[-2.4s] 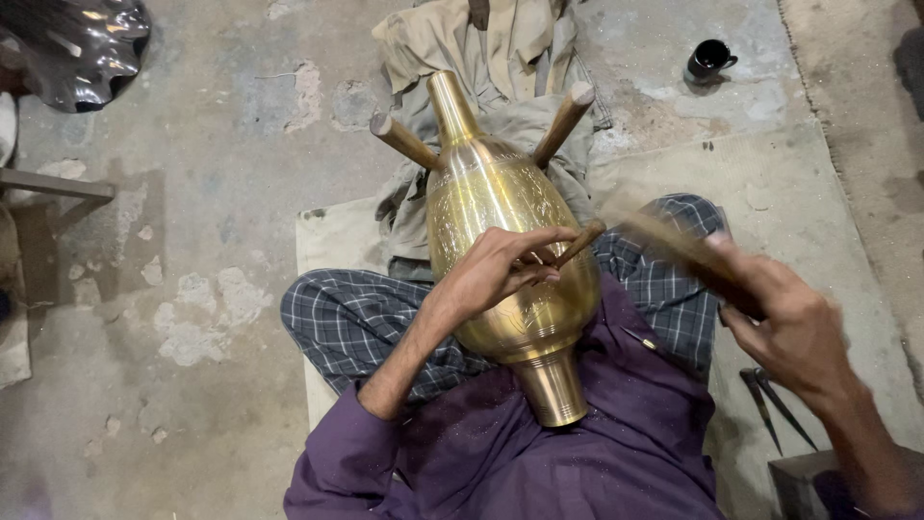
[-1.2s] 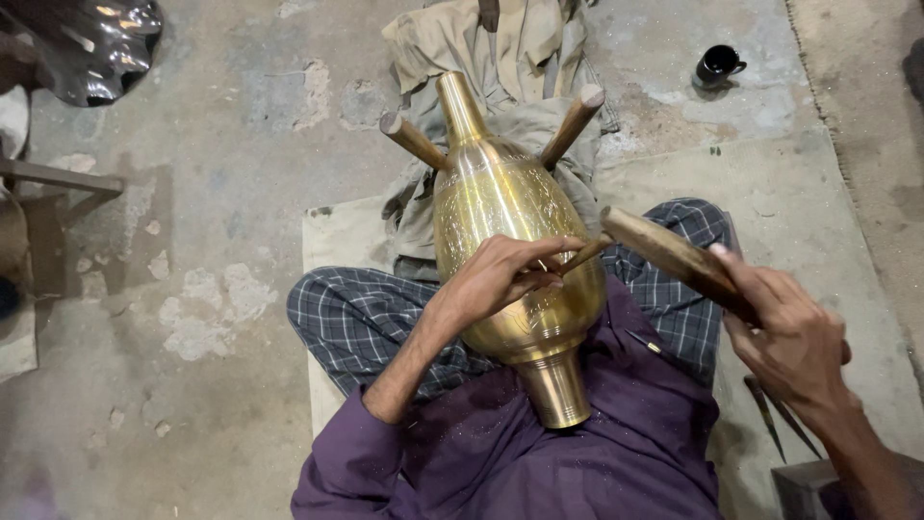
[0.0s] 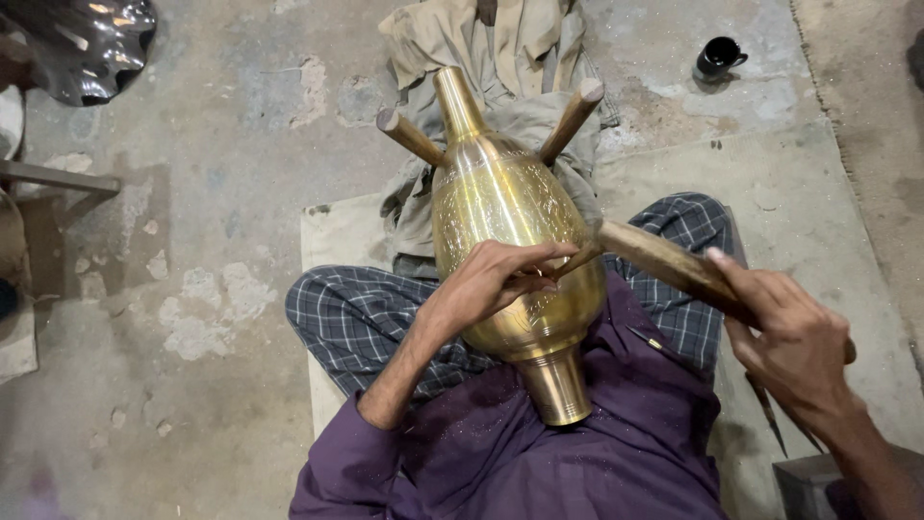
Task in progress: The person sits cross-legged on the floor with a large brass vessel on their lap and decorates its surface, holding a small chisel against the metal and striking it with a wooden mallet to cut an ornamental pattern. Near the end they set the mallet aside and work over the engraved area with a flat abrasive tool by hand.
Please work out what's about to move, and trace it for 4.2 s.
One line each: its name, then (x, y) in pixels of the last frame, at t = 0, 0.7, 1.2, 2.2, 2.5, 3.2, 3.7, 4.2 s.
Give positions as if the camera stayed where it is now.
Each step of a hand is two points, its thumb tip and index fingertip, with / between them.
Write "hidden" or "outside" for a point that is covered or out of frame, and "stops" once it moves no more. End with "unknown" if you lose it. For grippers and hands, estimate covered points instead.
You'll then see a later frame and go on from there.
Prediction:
small engraving chisel: (572, 263) (569, 269) (571, 272) (568, 268) (566, 272) (558, 272) (560, 275) (564, 283)
flat wooden mallet stick: (710, 285) (707, 282) (717, 284) (723, 274) (733, 274) (720, 282) (741, 279) (740, 278)
left hand: (549, 288)/(574, 244) (546, 293)/(576, 252) (549, 295)/(577, 254) (544, 296)/(567, 251) (543, 299)/(565, 254) (536, 299)/(555, 255) (539, 304)/(556, 259) (541, 310)/(558, 268)
right hand: (728, 312)/(715, 258) (718, 310)/(712, 258) (731, 312)/(718, 260) (738, 297)/(730, 245) (725, 304)/(742, 234) (733, 310)/(735, 250) (735, 314)/(752, 242) (732, 314)/(747, 245)

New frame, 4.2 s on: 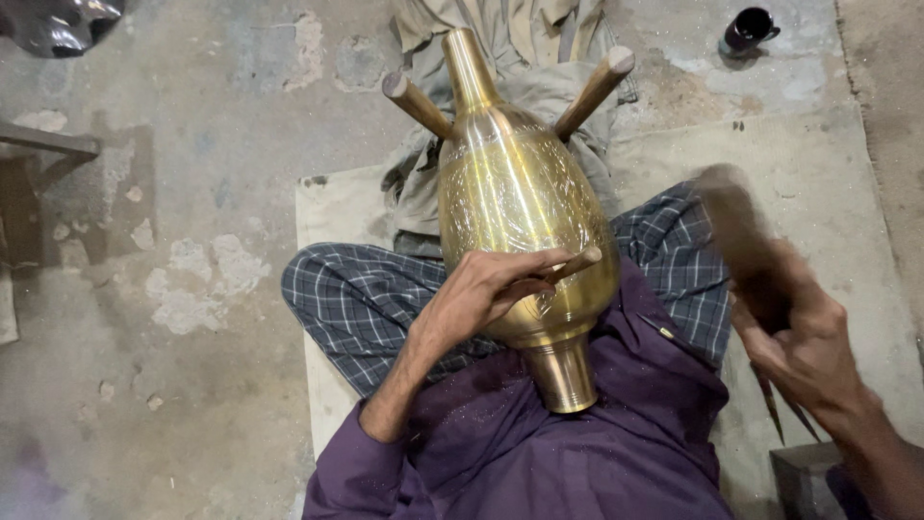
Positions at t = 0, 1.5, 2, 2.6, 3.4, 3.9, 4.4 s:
small engraving chisel: (572, 267) (596, 220) (604, 228) (608, 238) (617, 264) (619, 271) (607, 246)
flat wooden mallet stick: (754, 267) (720, 255) (711, 266) (744, 275) (702, 302) (736, 316) (774, 274)
left hand: (547, 294)/(566, 251) (579, 256)/(597, 201) (582, 261)/(607, 212) (578, 263)/(609, 220) (579, 261)/(621, 249) (580, 273)/(620, 255) (570, 267)/(610, 232)
right hand: (742, 303)/(764, 234) (677, 320)/(706, 269) (692, 319)/(721, 265) (714, 321)/(758, 255) (685, 342)/(722, 295) (688, 333)/(720, 319) (712, 313)/(752, 276)

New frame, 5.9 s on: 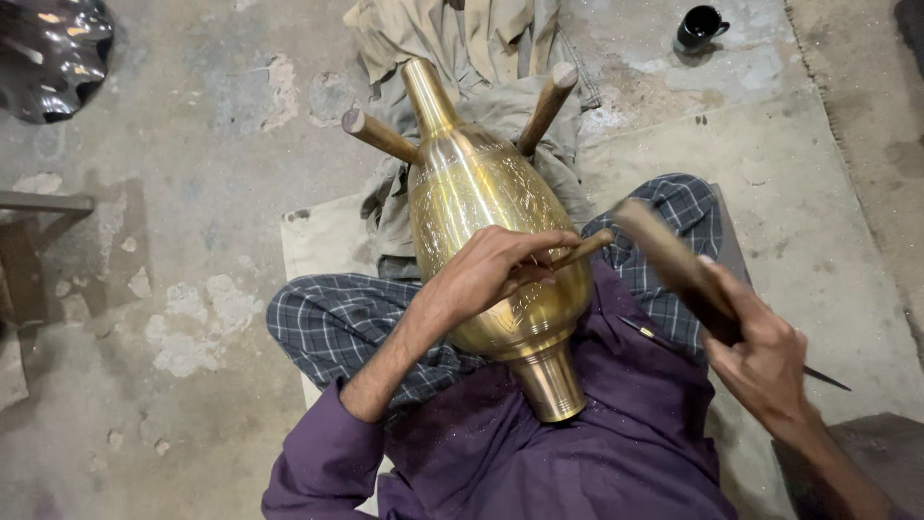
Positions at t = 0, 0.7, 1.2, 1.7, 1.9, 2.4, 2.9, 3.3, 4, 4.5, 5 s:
small engraving chisel: (579, 251) (576, 241) (571, 242) (583, 248) (588, 255) (595, 269) (595, 271) (597, 284) (595, 288) (596, 303) (578, 246)
flat wooden mallet stick: (693, 285) (685, 288) (684, 297) (646, 302) (716, 279) (755, 285) (695, 282) (672, 300) (671, 323) (736, 348) (681, 287)
left hand: (549, 277)/(577, 231) (546, 270)/(578, 225) (556, 274)/(573, 226) (559, 281)/(584, 235) (556, 280)/(585, 237) (556, 276)/(594, 250) (557, 275)/(601, 252) (564, 289)/(605, 267) (557, 291)/(598, 269) (557, 295)/(596, 286) (547, 274)/(579, 234)
right hand: (709, 324)/(715, 269) (699, 338)/(706, 273) (662, 345)/(676, 291) (657, 350)/(663, 306) (683, 322)/(706, 285) (677, 323)/(699, 306) (655, 336)/(698, 296) (661, 343)/(682, 323) (659, 355)/(686, 331) (677, 346)/(690, 336) (662, 338)/(682, 315)

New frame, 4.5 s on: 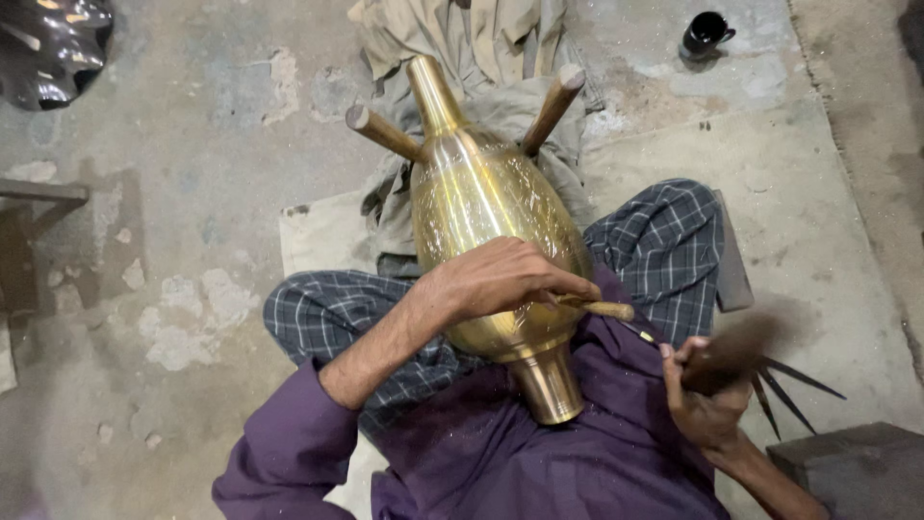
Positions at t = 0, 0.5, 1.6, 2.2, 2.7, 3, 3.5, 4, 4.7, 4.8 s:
small engraving chisel: (595, 306) (579, 249) (572, 251) (573, 252) (577, 255) (576, 263) (575, 263) (575, 268) (561, 249) (570, 256)
flat wooden mallet stick: (732, 354) (679, 292) (702, 258) (721, 255) (727, 259) (691, 279) (683, 278) (687, 286) (688, 271) (677, 281)
left hand: (556, 297)/(595, 289) (547, 276)/(580, 236) (555, 280)/(573, 230) (555, 281)/(574, 234) (555, 282)/(577, 236) (547, 283)/(583, 241) (550, 285)/(576, 240) (545, 292)/(578, 252) (541, 280)/(559, 234) (544, 288)/(571, 244)
right hand: (674, 351)/(687, 341) (659, 342)/(679, 320) (724, 301)/(730, 236) (704, 309)/(721, 237) (725, 314)/(738, 246) (709, 320)/(708, 257) (705, 319)/(707, 264) (705, 322)/(713, 271) (689, 318)/(701, 254) (682, 327)/(685, 261)

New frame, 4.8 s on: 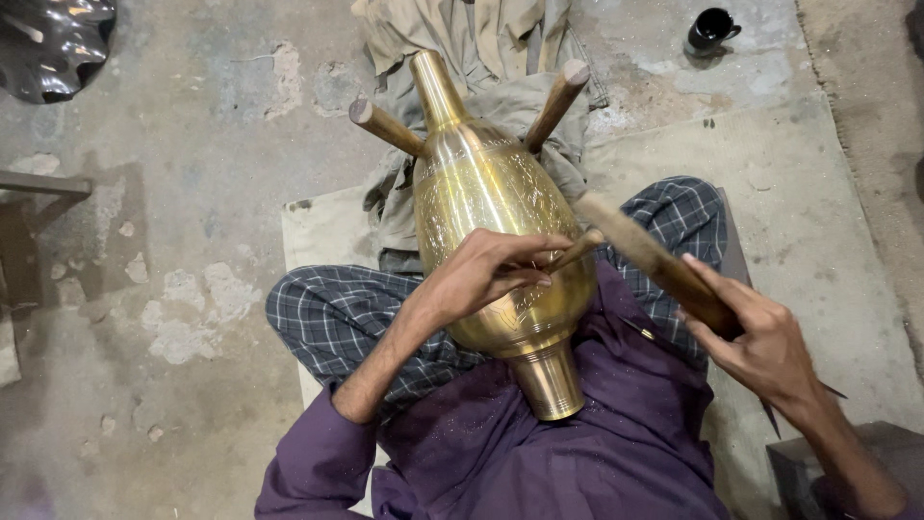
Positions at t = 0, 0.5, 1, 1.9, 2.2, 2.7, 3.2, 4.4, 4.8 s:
small engraving chisel: (572, 253) (569, 260) (559, 249) (510, 244) (497, 265) (499, 284) (488, 277) (497, 259) (501, 249)
flat wooden mallet stick: (679, 279) (692, 269) (700, 235) (647, 156) (624, 166) (637, 202) (684, 180) (663, 176) (667, 173)
left hand: (545, 285)/(573, 241) (541, 284)/(574, 243) (543, 278)/(551, 225) (524, 270)/(502, 236) (517, 278)/(486, 250) (520, 283)/(494, 277) (515, 278)/(481, 258) (516, 274)/(486, 247) (520, 273)/(493, 239)
right hand: (684, 325)/(687, 259) (722, 307)/(714, 250) (732, 274)/(714, 215) (692, 174)/(642, 122) (658, 174)/(595, 137) (656, 207)/(583, 187) (693, 195)/(618, 170) (672, 179)/(606, 154) (695, 206)/(653, 151)

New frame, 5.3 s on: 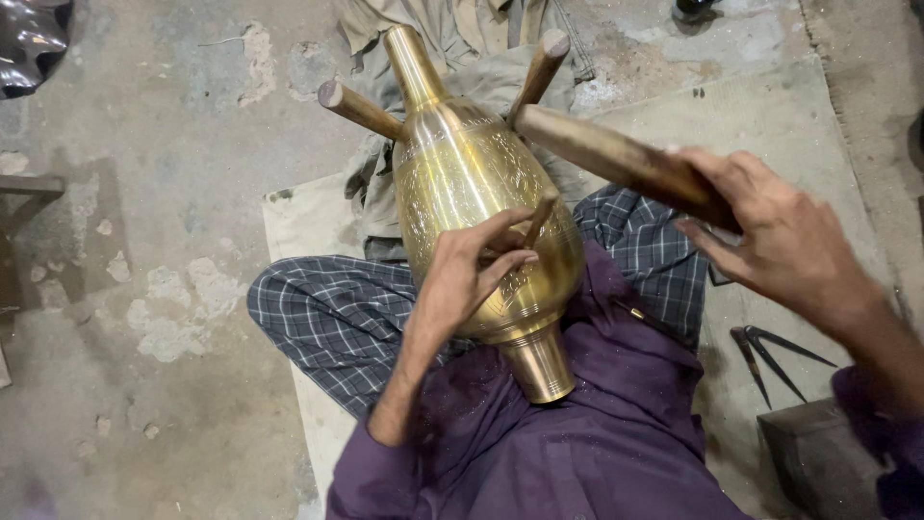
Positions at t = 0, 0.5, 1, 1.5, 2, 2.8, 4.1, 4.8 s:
small engraving chisel: (536, 225) (555, 229) (558, 230) (564, 240) (526, 223) (577, 277) (556, 246) (552, 249)
flat wooden mallet stick: (667, 179) (717, 187) (737, 177) (715, 240) (682, 241) (700, 281) (744, 238) (702, 250)
left hand: (529, 257)/(533, 213) (533, 264)/(551, 213) (536, 267)/(551, 217) (536, 269)/(560, 225) (518, 260)/(529, 202) (539, 273)/(574, 257) (530, 275)/(550, 230) (527, 278)/(548, 232)
right hand: (686, 226)/(687, 153) (685, 245)/(702, 202) (690, 243)/(706, 210) (688, 278)/(697, 250) (667, 317)/(704, 248) (649, 313)/(668, 306) (690, 294)/(705, 255) (694, 307)/(702, 257)

